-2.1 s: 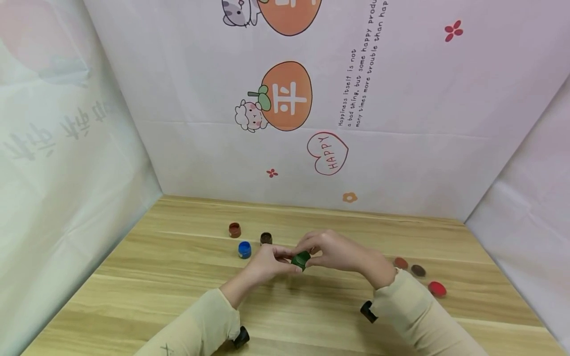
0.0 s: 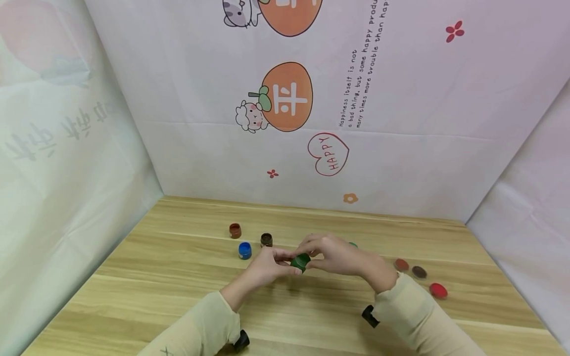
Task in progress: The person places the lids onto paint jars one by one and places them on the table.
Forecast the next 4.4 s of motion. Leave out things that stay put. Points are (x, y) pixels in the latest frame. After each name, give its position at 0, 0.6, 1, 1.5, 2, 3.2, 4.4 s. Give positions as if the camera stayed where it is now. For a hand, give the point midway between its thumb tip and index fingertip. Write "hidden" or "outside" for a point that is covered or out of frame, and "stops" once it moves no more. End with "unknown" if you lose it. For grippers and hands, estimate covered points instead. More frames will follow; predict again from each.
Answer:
dark green paint jar: (299, 265) (300, 265) (299, 264) (299, 265) (300, 265) (306, 260) (327, 260)
dark green lid: (303, 260) (303, 260) (303, 259) (303, 260) (303, 260) (310, 254) (330, 254)
left hand: (307, 264) (307, 265) (306, 264) (307, 266) (308, 265) (297, 252) (276, 254)
right hand: (303, 264) (304, 263) (306, 261) (304, 263) (305, 265) (311, 255) (330, 255)

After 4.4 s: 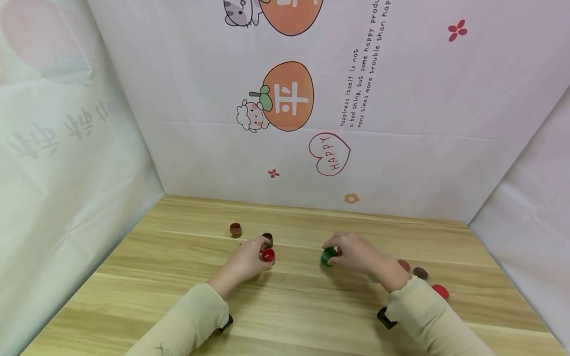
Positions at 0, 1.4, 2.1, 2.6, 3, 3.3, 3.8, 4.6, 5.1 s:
red paint jar: (268, 256) (273, 258) (278, 252) (278, 249) (279, 250) (279, 253) (279, 253) (284, 253) (290, 254)
red lid: (441, 292) (441, 292) (441, 292) (441, 292) (441, 292) (441, 292) (438, 291) (423, 276) (388, 256)
left hand: (277, 253) (281, 261) (285, 255) (285, 252) (286, 253) (286, 256) (286, 256) (292, 255) (297, 257)
right hand: (331, 256) (331, 258) (337, 254) (357, 249) (388, 252) (413, 268) (438, 292) (423, 278) (388, 258)

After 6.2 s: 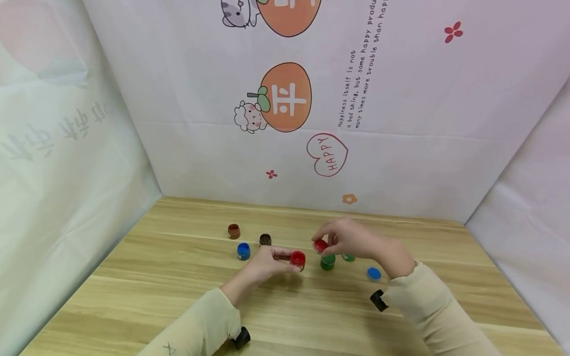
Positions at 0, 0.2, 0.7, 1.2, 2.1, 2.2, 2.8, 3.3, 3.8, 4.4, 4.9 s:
red lid: (321, 246) (312, 251) (302, 257) stops
right hand: (324, 250) (316, 254) (304, 262) stops

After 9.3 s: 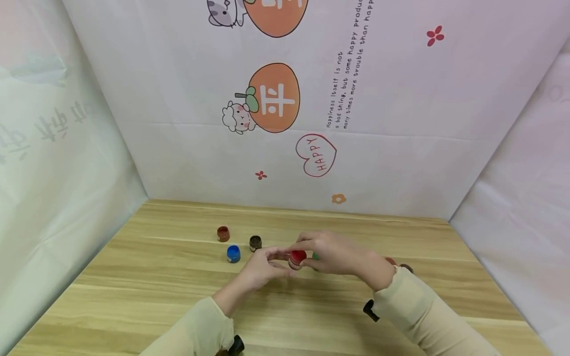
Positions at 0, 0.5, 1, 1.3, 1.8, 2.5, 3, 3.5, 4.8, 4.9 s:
red paint jar: (297, 262) (310, 263) (330, 270) (339, 276) (342, 279) stops
red lid: (298, 256) (312, 258) (332, 266) (341, 270) (343, 273) stops
blue paint jar: (233, 254) (233, 254) (233, 254) (233, 254) (233, 254) (233, 254) (234, 255) (236, 252) (256, 249) (258, 251)
blue lid: hidden (364, 274) (364, 274) (364, 274) (364, 274) (364, 274) (364, 274) (364, 271) (352, 251) (348, 250)
left hand: (301, 261) (285, 257) (258, 245) (244, 239) (236, 244) (243, 255) (240, 257) (243, 256) (261, 251) (264, 252)
right hand: (300, 260) (316, 263) (335, 269) (343, 273) (345, 277) (356, 272) (367, 275) (365, 277) (353, 254) (350, 253)

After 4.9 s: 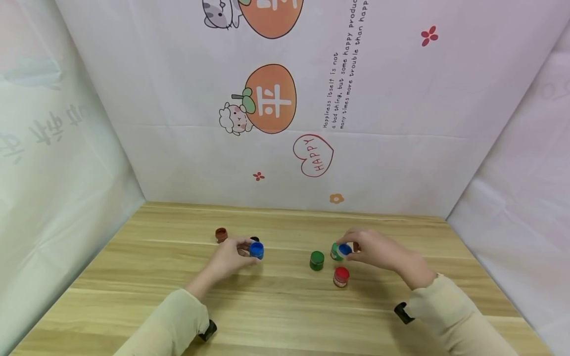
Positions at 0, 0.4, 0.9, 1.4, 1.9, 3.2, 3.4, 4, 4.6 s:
blue paint jar: (256, 251) (267, 254) (278, 255) (284, 260) (286, 264) (289, 265) stops
blue lid: (346, 249) (329, 244) (312, 245) (298, 249) (289, 255) (291, 258) stops
left hand: (263, 253) (273, 256) (285, 258) (291, 263) (293, 265) (296, 264) (300, 265) stops
right hand: (347, 252) (331, 248) (315, 250) (300, 254) (292, 259) (294, 262) stops

